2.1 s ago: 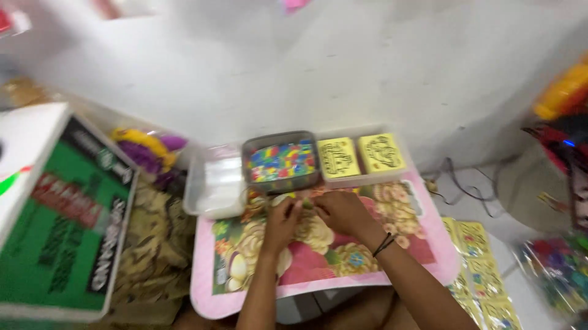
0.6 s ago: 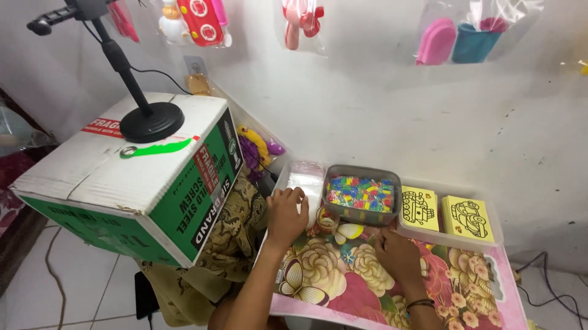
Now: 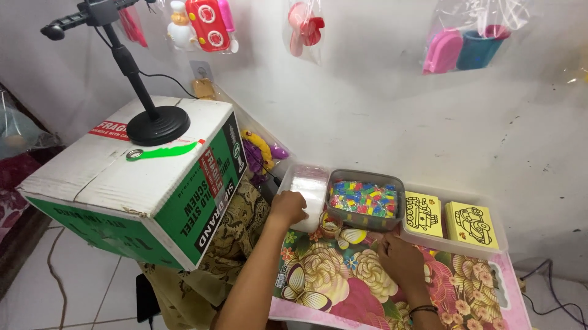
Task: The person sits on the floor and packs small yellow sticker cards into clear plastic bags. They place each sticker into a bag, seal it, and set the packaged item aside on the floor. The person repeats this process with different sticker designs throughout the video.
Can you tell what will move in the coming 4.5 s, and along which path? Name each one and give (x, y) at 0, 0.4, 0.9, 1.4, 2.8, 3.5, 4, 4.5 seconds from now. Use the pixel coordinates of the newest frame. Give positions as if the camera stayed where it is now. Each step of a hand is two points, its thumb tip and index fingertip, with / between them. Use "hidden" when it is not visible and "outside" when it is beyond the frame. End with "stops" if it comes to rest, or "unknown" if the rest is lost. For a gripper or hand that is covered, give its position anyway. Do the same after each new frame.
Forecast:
clear plastic bag: (309, 194) (309, 193) (386, 242) (389, 244) (400, 243) stops
left hand: (304, 217)/(302, 208) (297, 197)/(303, 195) (377, 234)/(373, 235) (362, 256)/(377, 249) (376, 240)/(370, 253) (373, 241)/(377, 250) (355, 233)/(372, 252) (375, 246)/(371, 254)
right hand: (381, 245)/(390, 252) (379, 245)/(386, 253) (401, 234)/(392, 259) (389, 245)/(389, 241) (423, 238)/(414, 244) (418, 242)/(415, 261) (425, 237)/(406, 242) (425, 239)/(410, 233)

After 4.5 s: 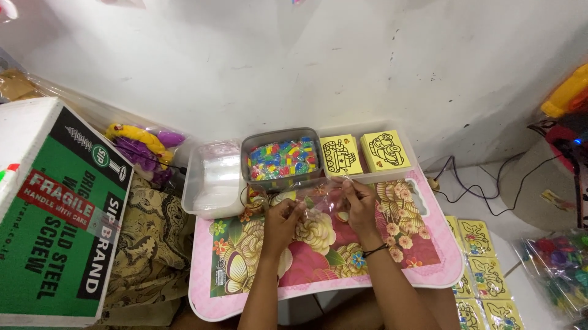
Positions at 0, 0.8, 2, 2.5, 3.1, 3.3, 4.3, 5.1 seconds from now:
yellow sticker card with tank drawing: (341, 155) (341, 155) (341, 155) (341, 155) (341, 155) (341, 155) (343, 150) (359, 137)
left hand: (305, 204)/(304, 214) (303, 206)/(300, 209) (279, 197)/(305, 206) (301, 204)/(301, 208) (300, 203)/(300, 206) (298, 202)/(300, 207) stops
right hand: (347, 181)/(333, 179) (352, 180)/(338, 175) (347, 180)/(333, 180) (345, 179)/(328, 191) (371, 178)/(356, 184) (376, 168)/(364, 172) (352, 162)/(364, 165) (371, 141)/(377, 146)

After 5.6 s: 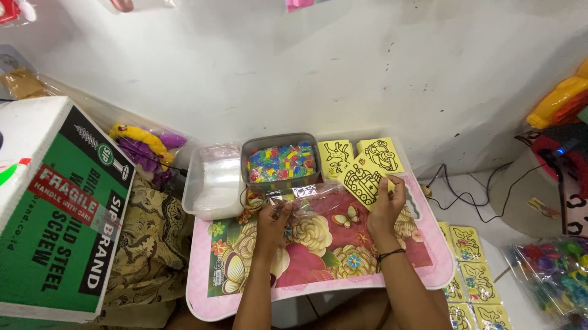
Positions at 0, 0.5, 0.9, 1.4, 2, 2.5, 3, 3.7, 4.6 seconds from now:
clear plastic bag: (308, 200) (304, 198) (307, 201) (311, 201) (318, 207) (320, 205) (321, 203) (320, 202) (315, 207)
yellow sticker card with tank drawing: (367, 181) (360, 186) (355, 194) (349, 199) (340, 206) (330, 203) (318, 203) (314, 201) (306, 206)
left hand: (290, 204)/(294, 209) (289, 203)/(294, 208) (291, 204)/(293, 206) (292, 204)/(294, 206) (303, 212)/(304, 212) (301, 210)/(305, 212) (301, 210)/(303, 209) (299, 206)/(297, 198) (295, 206)/(296, 197)
right hand: (391, 180)/(389, 179) (387, 183)/(384, 183) (381, 182)/(376, 186) (373, 181)/(368, 193) (337, 201)/(350, 191) (343, 197)/(348, 197) (342, 198)/(342, 192) (342, 197)/(341, 193) (335, 208)/(332, 199)

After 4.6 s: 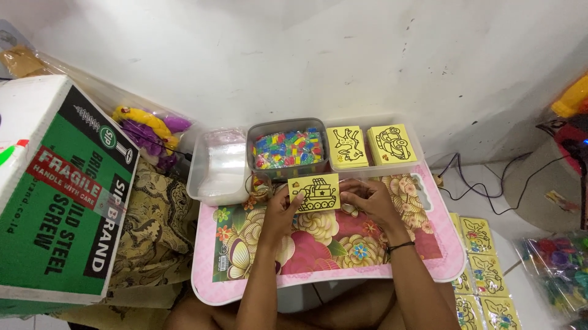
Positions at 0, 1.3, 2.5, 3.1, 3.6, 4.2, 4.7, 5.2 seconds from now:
small packet of multicolored pieces: hidden hidden hidden (301, 142) (305, 147) (374, 161) (341, 181) (324, 181)
right hand: (344, 196)/(341, 187) (344, 193)/(340, 186) (381, 163)/(376, 172) (296, 152)/(300, 154) (303, 151)/(301, 144) (384, 162)/(383, 157) (354, 184)/(355, 180) (342, 186)/(348, 180)

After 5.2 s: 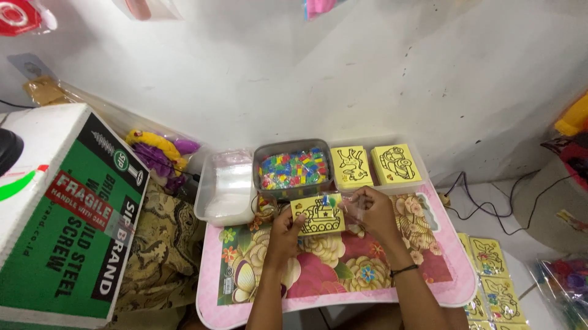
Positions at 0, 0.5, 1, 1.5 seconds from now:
yellow sticker card with tank drawing: (318, 215) (319, 218) (325, 224) (323, 223)
small packet of multicolored pieces: (328, 201) (326, 209) (317, 211) (315, 212)
left hand: (303, 214)/(303, 199) (304, 217)/(307, 202) (316, 214)/(313, 235) (312, 220)/(313, 227)
right hand: (346, 205)/(351, 200) (337, 218)/(344, 200) (329, 208)/(339, 211) (330, 217)/(330, 211)

